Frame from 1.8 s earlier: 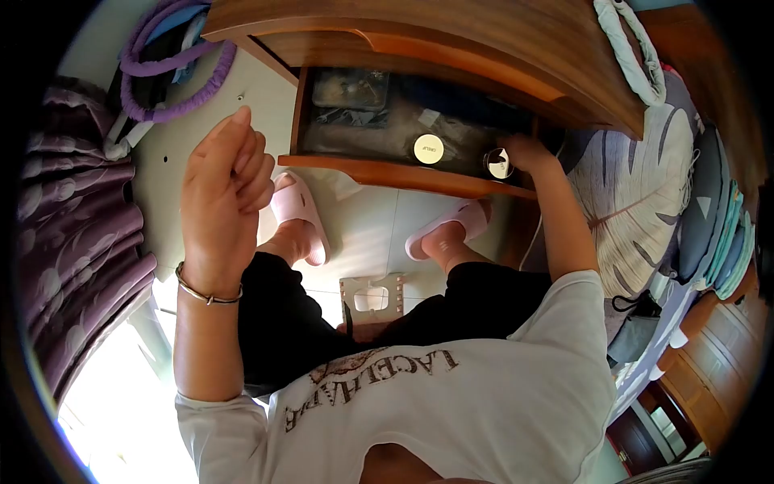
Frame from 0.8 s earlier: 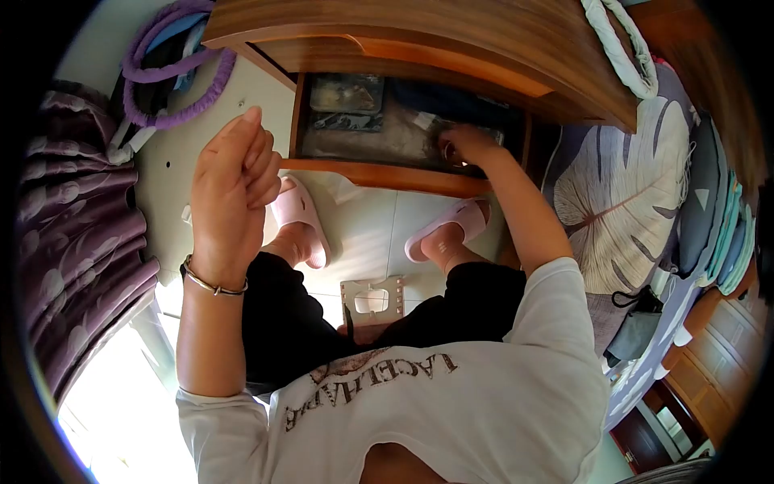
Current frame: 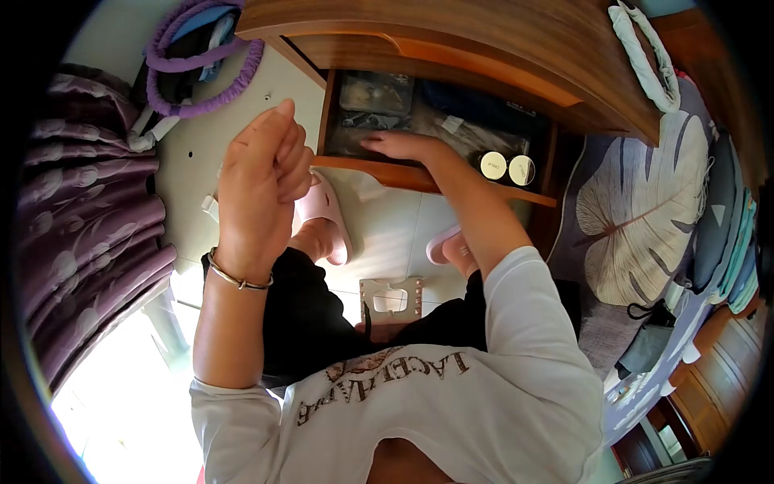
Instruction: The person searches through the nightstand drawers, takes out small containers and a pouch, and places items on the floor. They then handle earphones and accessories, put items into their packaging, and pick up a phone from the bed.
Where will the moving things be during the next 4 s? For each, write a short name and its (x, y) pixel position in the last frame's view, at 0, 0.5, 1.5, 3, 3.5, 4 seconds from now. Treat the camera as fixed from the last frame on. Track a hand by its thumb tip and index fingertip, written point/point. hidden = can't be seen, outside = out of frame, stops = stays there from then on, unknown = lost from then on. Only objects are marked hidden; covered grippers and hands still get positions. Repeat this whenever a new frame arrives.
grey drawstring pouch: (646, 344) (646, 344) (646, 344) (646, 344) (651, 341) (653, 405)
left hand: (286, 106)/(277, 154) (295, 100)/(286, 153) (380, 118)/(356, 159) (612, 434)/(590, 449) (498, 418)/(460, 436) (551, 409)/(520, 423)
right hand: (362, 145)/(369, 144) (339, 154)/(343, 156) (466, 203)/(457, 202) (600, 427)/(604, 420) (643, 368)/(649, 366) (645, 435)/(655, 425)

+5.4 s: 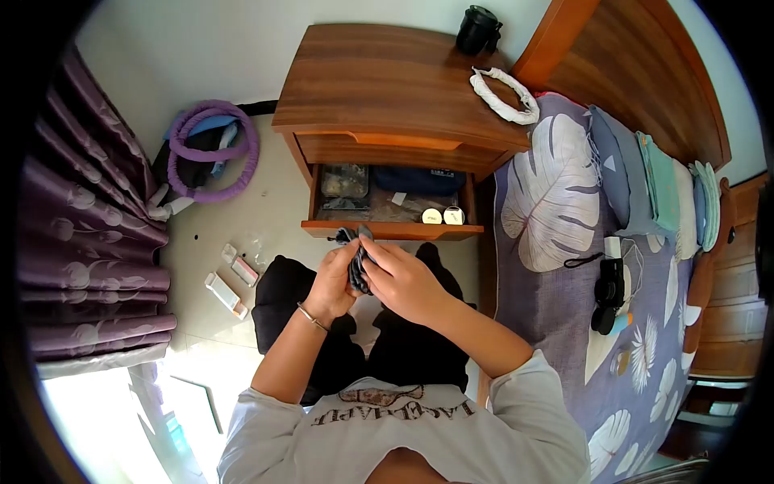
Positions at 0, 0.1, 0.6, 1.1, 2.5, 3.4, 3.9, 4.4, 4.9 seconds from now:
grey drawstring pouch: (359, 260) (357, 258) (289, 239) (288, 242) (273, 261) (173, 411) (153, 325) (152, 329) (160, 357)
white fabric headband: (504, 96) (504, 96) (502, 94) (377, 194) (424, 175) stops
left hand: (355, 239)/(367, 252) (353, 238)/(366, 243) (269, 229)/(282, 215) (267, 235)/(283, 224) (248, 255)/(267, 239) (161, 425)/(171, 430) (138, 338)/(141, 342) (139, 338)/(142, 327) (149, 375)/(152, 360)
right hand: (373, 277)/(369, 261) (370, 279)/(367, 258) (499, 123)/(498, 101) (410, 219)/(392, 212) (435, 188)/(419, 176) (388, 241)/(383, 224) (371, 236)/(388, 235) (252, 250)/(236, 233) (269, 252)/(264, 249)

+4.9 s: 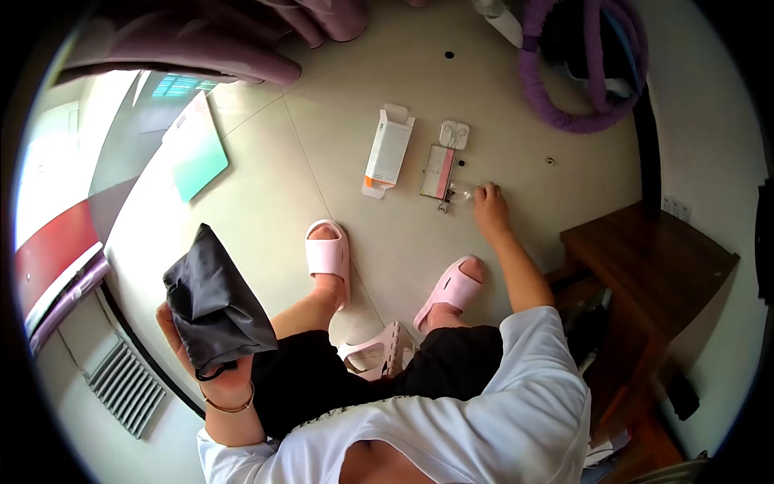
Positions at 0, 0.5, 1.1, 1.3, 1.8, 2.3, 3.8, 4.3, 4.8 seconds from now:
grey drawstring pouch: (216, 302) (331, 266) (341, 219) (337, 219) (334, 219) (340, 214) stops
clear plastic wrapper: (464, 194) (508, 202) (512, 200) hidden hidden hidden hidden hidden hidden
left hand: (164, 312)/(188, 278) (302, 255)/(320, 229) (319, 201)/(335, 201) (311, 199)/(331, 199) (308, 201)/(329, 200) (321, 198)/(336, 200) stops
right hand: (479, 202)/(482, 192) (513, 201)/(514, 205) (510, 195)/(519, 191) (491, 201)/(503, 202) (494, 182)/(489, 187) (490, 149)/(493, 144) (475, 192)/(490, 183) (488, 185)/(493, 179) (500, 176)/(497, 181)

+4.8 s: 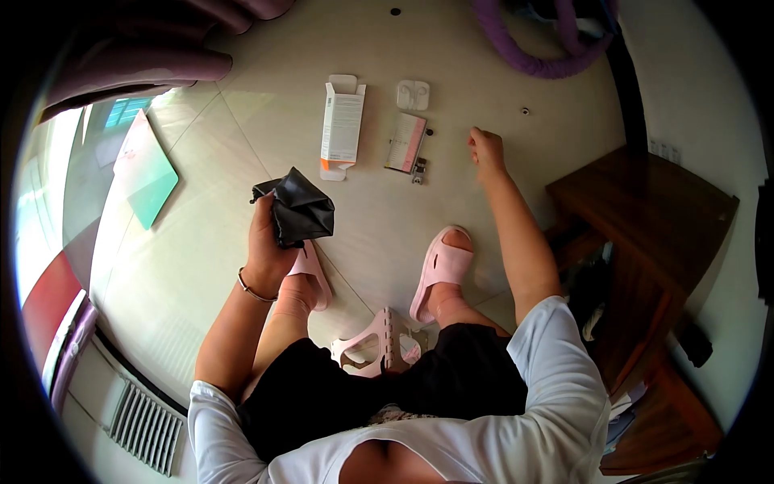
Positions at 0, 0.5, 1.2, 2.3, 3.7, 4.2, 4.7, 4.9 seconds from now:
grey drawstring pouch: (300, 208) (295, 213) (292, 212) (271, 208) (270, 208) (285, 203) stops
white earphone case: (412, 94) (413, 94) (357, 168) (336, 127) (476, 129) (340, 191) (314, 207) (314, 207)
white and orange carton: (342, 127) (342, 127) (342, 127) (340, 129) (473, 132) (358, 205) (347, 198) (347, 198)
left hand: (272, 193)/(290, 189) (269, 199)/(290, 194) (267, 196)/(288, 205) (254, 199)/(271, 203) (251, 198)/(270, 198) (265, 197)/(282, 197) stops
right hand: (472, 134)/(469, 140) (405, 102)/(431, 96) (382, 165)/(369, 164) (337, 132)/(362, 125) (490, 130)/(493, 134) (353, 211)/(365, 193) (399, 151)/(380, 138) (407, 140)/(399, 140)

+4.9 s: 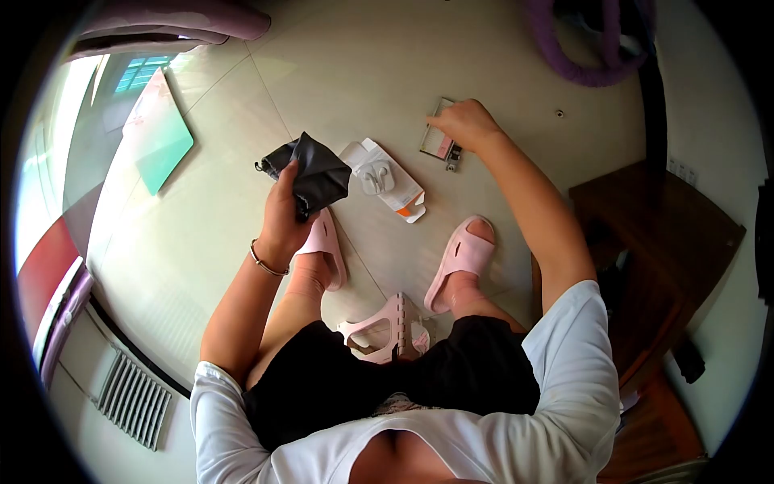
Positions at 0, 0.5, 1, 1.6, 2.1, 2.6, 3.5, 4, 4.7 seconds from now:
grey drawstring pouch: (314, 174) (306, 177) (332, 203) (330, 208) (318, 211) (300, 203) (299, 184) (294, 164) (306, 167)
white earphone case: (376, 177) (376, 177) (376, 177) (376, 177) (342, 183) (365, 180) (378, 181) stops
flat pink and white box: (439, 131) (424, 107) (403, 172) (379, 173) (390, 177) stops
small black disc: outside outside outside outside outside outside outside outside (472, 28)
left hand: (295, 165)/(311, 166) (288, 167)/(306, 167) (330, 191)/(334, 198) (333, 198)/(335, 205) (320, 202)/(325, 205) (296, 194)/(308, 205) (294, 177)/(308, 184) (302, 162)/(298, 158) (300, 162)/(313, 164)
right hand: (449, 125)/(441, 124) (434, 126)/(451, 117) (406, 180)/(425, 171) (387, 182)/(398, 160) (359, 197)/(343, 179) (392, 191)/(387, 165) (460, 67)/(462, 49) (460, 8)/(461, 1) (474, 31)/(478, 29)

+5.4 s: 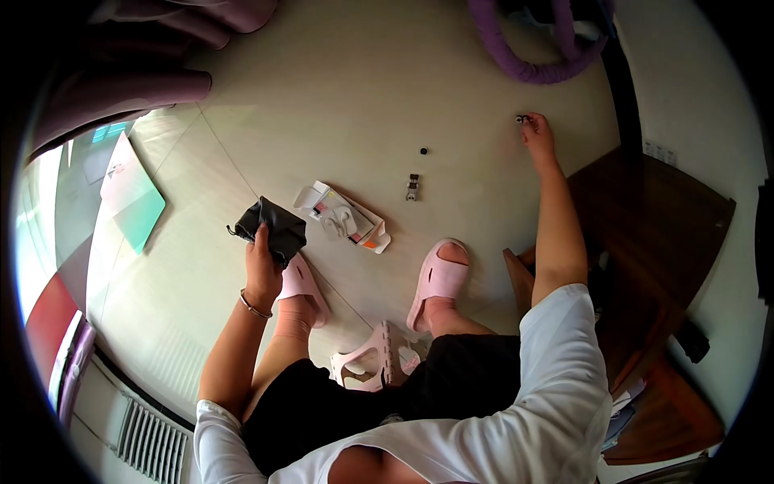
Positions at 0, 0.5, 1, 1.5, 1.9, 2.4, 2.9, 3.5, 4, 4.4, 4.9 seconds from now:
grey drawstring pouch: (275, 230) (274, 228) (273, 223) (269, 223) (268, 229) (249, 210) (255, 221) (260, 221) (278, 207) (291, 188) (274, 182)
clear plastic wrapper: hidden hidden (411, 187) (304, 265) (284, 254) (281, 260) (311, 212) (317, 211) (352, 186) (380, 167) hidden
small black disc: hidden hidden (398, 168) (321, 216) (272, 249) (285, 228) (299, 204) hidden hidden hidden hidden
small metallic bead: (520, 119) (513, 119) (372, 178) hidden hidden hidden hidden hidden hidden hidden hidden
small black cap: (423, 151) (423, 151) (423, 151) (423, 151) (423, 151) (423, 151) (423, 151) (423, 151) (423, 151) (337, 164) hidden
left hand: (280, 234)/(279, 221) (276, 250)/(272, 219) (284, 246)/(264, 215) (241, 217)/(283, 211) (244, 224)/(289, 231) (238, 223)/(256, 252) (256, 225)/(251, 258) (269, 234)/(259, 263) (275, 219)/(267, 247) (289, 204)/(293, 228) (269, 196)/(261, 217)
right hand: (524, 119)/(523, 117) (508, 118)/(514, 116) (386, 189)/(389, 171) (288, 272)/(278, 260) (270, 260)/(256, 249) (264, 259)/(253, 251) (285, 220)/(276, 207) (298, 212)/(286, 196) (426, 157)/(439, 150) (339, 180)/(338, 163) (413, 172)/(420, 152)

